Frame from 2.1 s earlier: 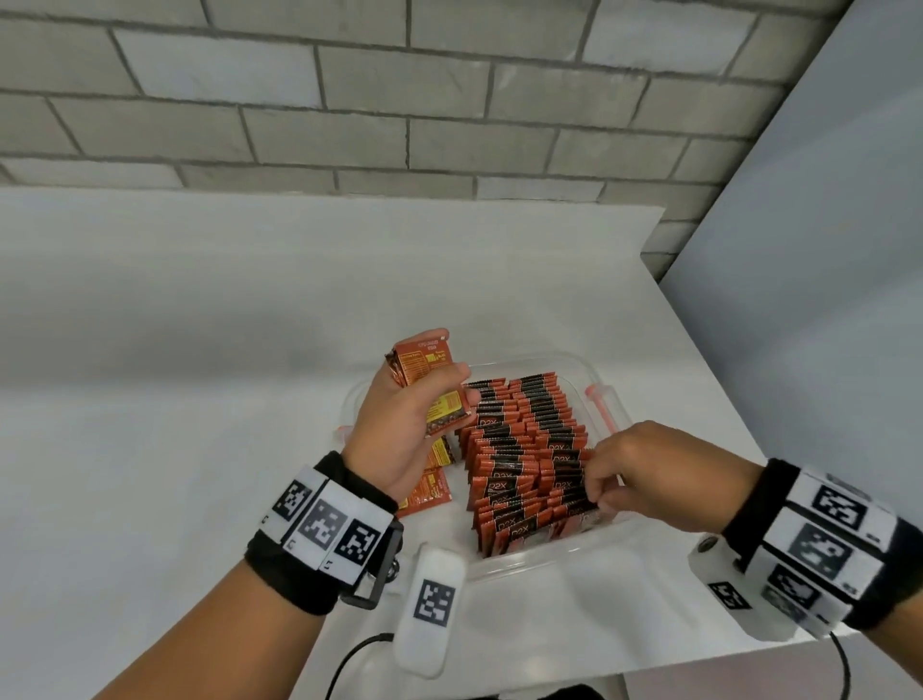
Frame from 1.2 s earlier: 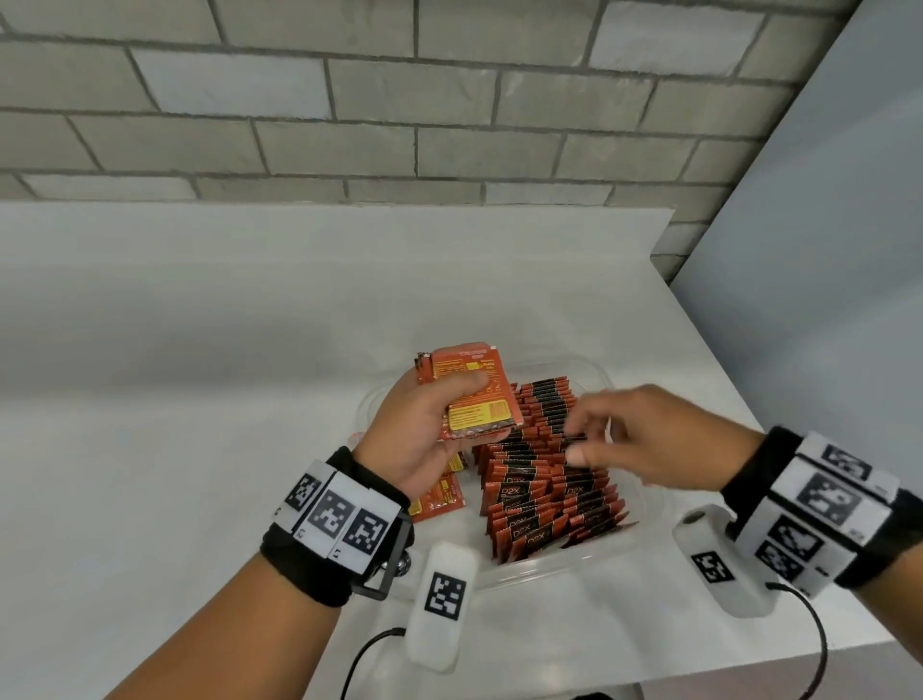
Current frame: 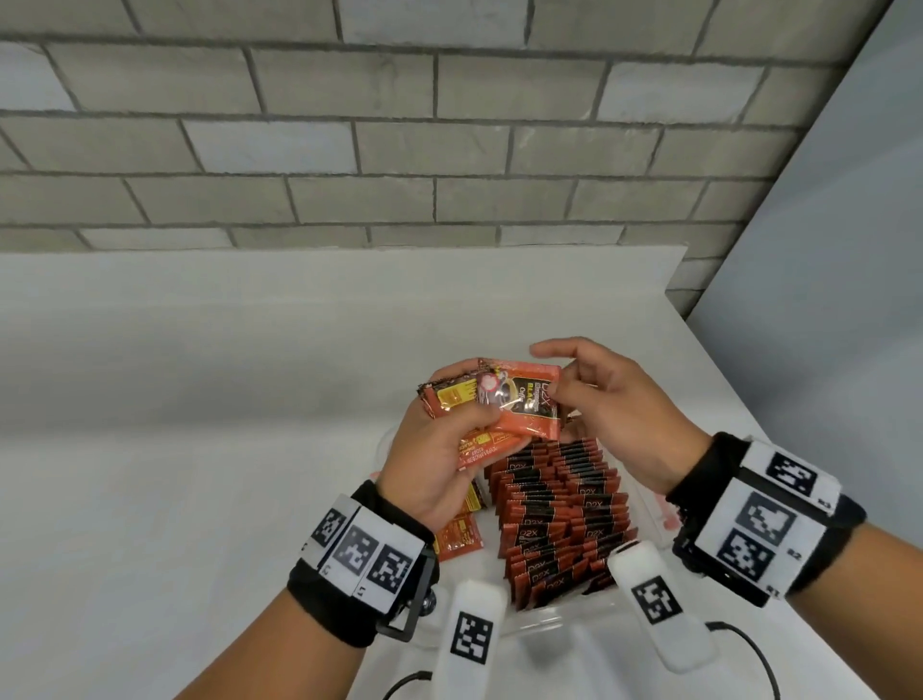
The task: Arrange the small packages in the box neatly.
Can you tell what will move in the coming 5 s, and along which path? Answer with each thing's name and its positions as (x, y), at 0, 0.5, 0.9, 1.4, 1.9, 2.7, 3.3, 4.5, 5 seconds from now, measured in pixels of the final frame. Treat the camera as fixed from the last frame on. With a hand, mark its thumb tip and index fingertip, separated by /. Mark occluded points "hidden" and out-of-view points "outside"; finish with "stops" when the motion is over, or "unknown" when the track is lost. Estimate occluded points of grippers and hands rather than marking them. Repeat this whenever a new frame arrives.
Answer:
small stack of orange coffee sachets: (461, 416) (406, 412) (408, 427) (420, 430) (440, 427) (432, 423) (448, 439) (447, 452) (459, 459)
orange and black coffee sachet: (521, 398) (553, 509) (549, 582) (543, 588) hidden hidden hidden hidden hidden
orange and black coffee sachet: hidden hidden hidden hidden (479, 433) (476, 418) (534, 532) (546, 582) hidden
left hand: (507, 408)/(506, 371) (417, 378)/(419, 366) (418, 393)/(422, 381) (425, 398)/(439, 387) (478, 422)/(479, 386) (478, 423)/(474, 386) (476, 410)/(478, 394) (463, 422)/(476, 410) (468, 435)/(480, 430)
right hand: (543, 382)/(526, 353) (565, 491)/(562, 500) (552, 571)/(536, 571) (554, 579)/(554, 586) (512, 454)/(513, 443) (523, 455)/(506, 414) (537, 502)/(518, 491) (565, 581)/(572, 578) (565, 585)/(575, 562)

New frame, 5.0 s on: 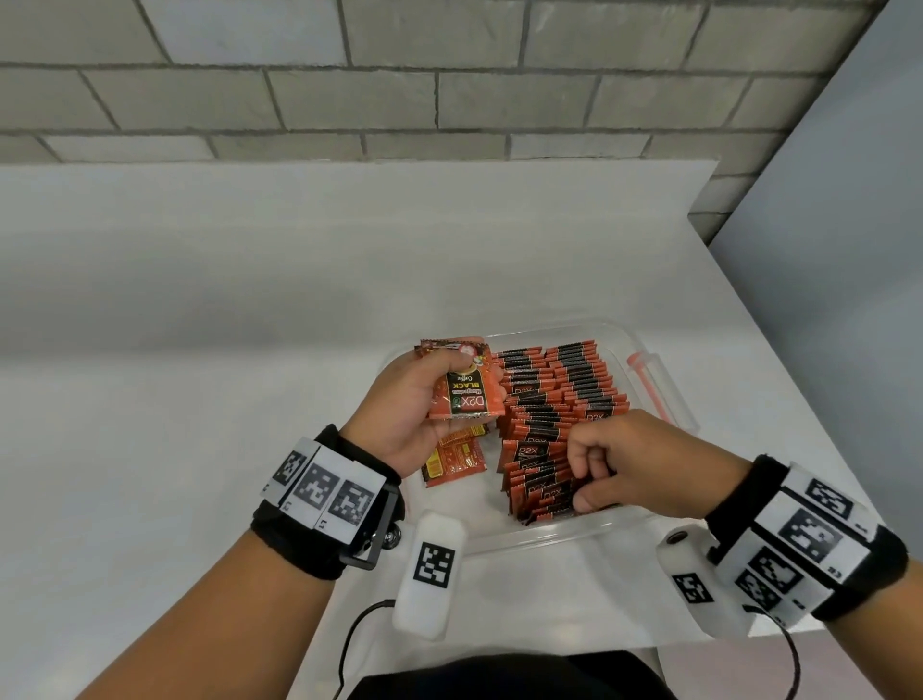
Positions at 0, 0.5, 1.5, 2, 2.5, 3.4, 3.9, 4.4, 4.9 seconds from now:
small stack of orange coffee sachets: (463, 381) (497, 385) (444, 365) (445, 366) (442, 369) (593, 356) (650, 459) (623, 484) hidden
orange and black coffee sachet: hidden (524, 388) (571, 491) (551, 508) (549, 508) hidden hidden hidden hidden
left hand: (473, 356)/(485, 352) (534, 369)/(526, 342) (444, 345)/(455, 328) (447, 348)/(453, 334) (446, 351)/(448, 340) (570, 362)/(577, 367) (523, 378)/(541, 396) (537, 390)/(550, 400) (535, 392)/(547, 398)
right hand: (568, 504)/(580, 483) (538, 365)/(541, 341) (574, 477)/(541, 474) (564, 501)/(559, 505) (564, 495)/(562, 508) (614, 357)/(612, 338) (654, 439)/(639, 445) (622, 477)/(606, 498) (631, 472)/(619, 489)

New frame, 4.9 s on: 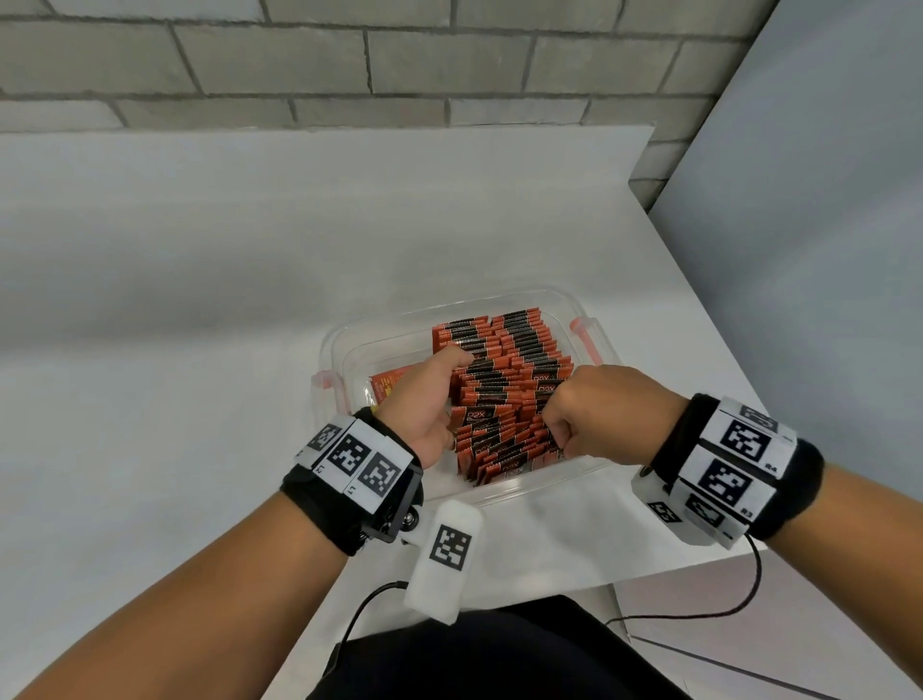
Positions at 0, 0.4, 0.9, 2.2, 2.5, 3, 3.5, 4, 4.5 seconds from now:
orange sachet with yellow label: (389, 382) (389, 382) (389, 382) (389, 382) (389, 382) (370, 414) (381, 424) (402, 466) (398, 335)
orange sachet with yellow label: (406, 433) (406, 433) (406, 433) (406, 433) (406, 433) (406, 433) (406, 433) (421, 480) (408, 355)
left hand: (478, 360)/(489, 365) (477, 361)/(487, 365) (480, 361)/(490, 368) (462, 324)/(476, 346) (263, 268)/(291, 276) (333, 370)/(321, 359) (332, 370)/(323, 361) (335, 364)/(321, 357) (349, 278)/(331, 265)
right hand: (570, 429)/(560, 447) (560, 449)/(567, 440) (518, 374)/(523, 352) (537, 360)/(551, 333) (415, 373)/(411, 356) (380, 409)/(386, 397) (399, 425)/(395, 403) (399, 461)/(393, 436) (415, 326)/(413, 328)

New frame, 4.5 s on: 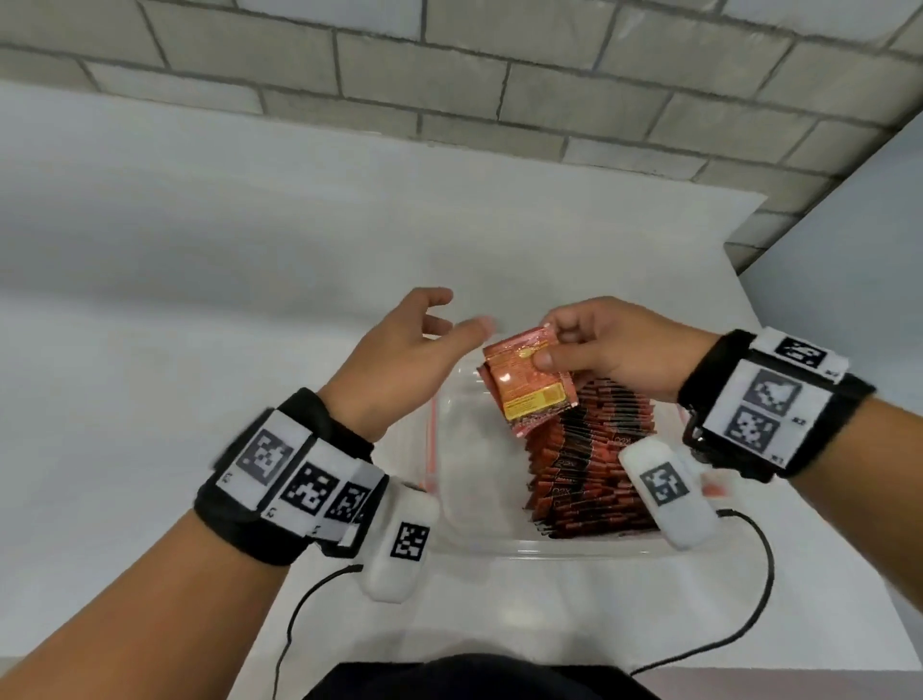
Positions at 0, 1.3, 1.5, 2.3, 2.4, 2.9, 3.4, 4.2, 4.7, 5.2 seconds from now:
orange sachet with yellow label: (529, 375) (602, 352) (590, 351) (562, 348) (558, 343) (548, 340) (545, 334) (540, 333) stops
orange sachet with yellow label: (522, 393) (621, 367) (641, 358) (691, 508) (696, 507) (686, 515) (667, 520) (659, 524) hidden hidden
left hand: (485, 307)/(456, 286) (601, 354)/(594, 331) (620, 374)/(593, 343) (580, 365)/(585, 339) (566, 354)/(580, 337) (553, 350)/(568, 333) (549, 343)/(565, 326) (548, 341)/(563, 324) stops
right hand: (530, 364)/(528, 365) (627, 388)/(645, 362) (654, 367)/(659, 333) (684, 495)/(655, 502) (684, 492)/(661, 489) (677, 507)/(646, 508) (669, 512)/(652, 517) (657, 506)/(628, 512) (655, 511)/(655, 518) (655, 513)/(644, 517)

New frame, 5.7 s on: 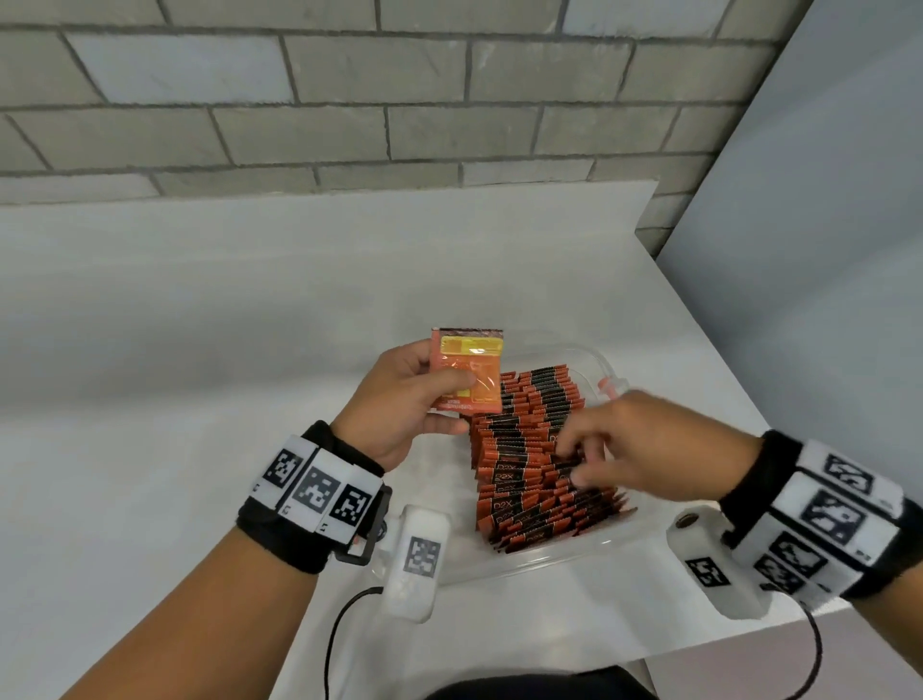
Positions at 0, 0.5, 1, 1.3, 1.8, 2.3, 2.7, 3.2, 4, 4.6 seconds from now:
orange sachet with yellow label: (467, 369) (498, 347) (534, 381) (616, 460) (614, 509) (603, 515) hidden hidden hidden hidden
left hand: (475, 375)/(487, 358) (455, 325)/(482, 350) (526, 369)/(531, 363) (465, 374)/(459, 385) (485, 413)/(478, 424) (487, 422)/(479, 428) (485, 423)/(482, 432) (493, 420)/(491, 427) (485, 424)/(475, 428) (501, 440)/(513, 472)
right hand: (561, 477)/(553, 461) (528, 347)/(534, 346) (547, 363)/(528, 317) (624, 439)/(621, 447) (626, 476)/(607, 490) (610, 495)/(595, 507) (620, 534)/(586, 518) (616, 532)/(581, 526) (607, 542)/(597, 540) (573, 461)/(578, 466)

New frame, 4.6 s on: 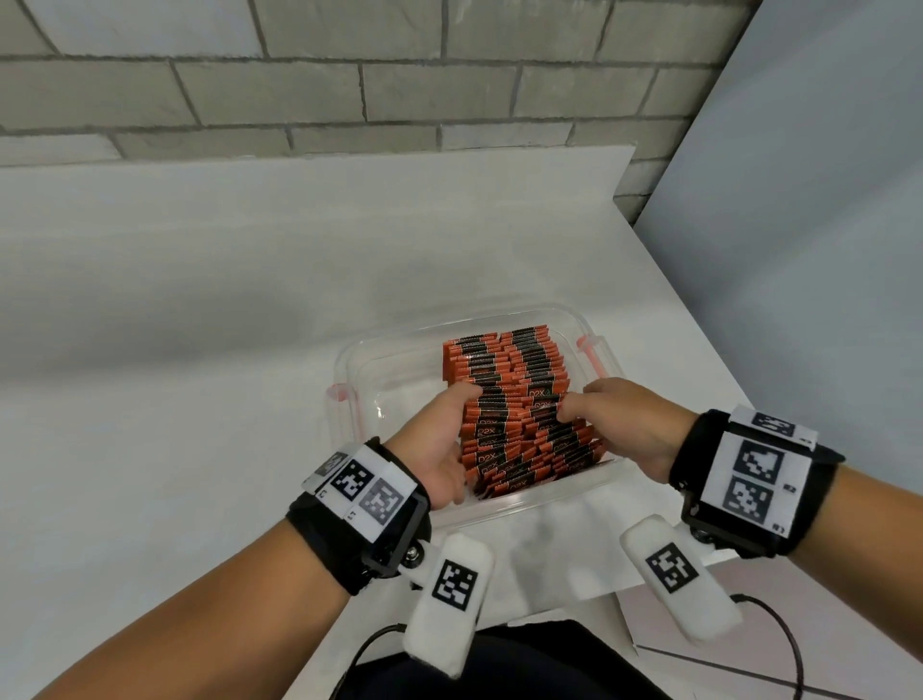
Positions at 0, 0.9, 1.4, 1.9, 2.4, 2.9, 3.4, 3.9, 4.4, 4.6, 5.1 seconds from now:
left hand: (486, 396)/(497, 426) (487, 383)/(509, 404) (480, 373)/(498, 402) (479, 371)/(497, 402) (488, 387)/(501, 418) (484, 388)/(513, 416) (484, 384)/(503, 417) (485, 375)/(516, 410) (465, 341)/(490, 374) (462, 313)/(483, 361) (464, 311)/(488, 356)
right hand: (554, 413)/(559, 420) (556, 405)/(546, 411) (547, 358)/(539, 375) (522, 443)/(515, 454) (520, 426)/(519, 445) (527, 441)/(520, 456) (538, 425)/(500, 399) (560, 383)/(562, 365) (545, 329)/(573, 341) (551, 304)/(539, 350) (539, 294)/(531, 344)

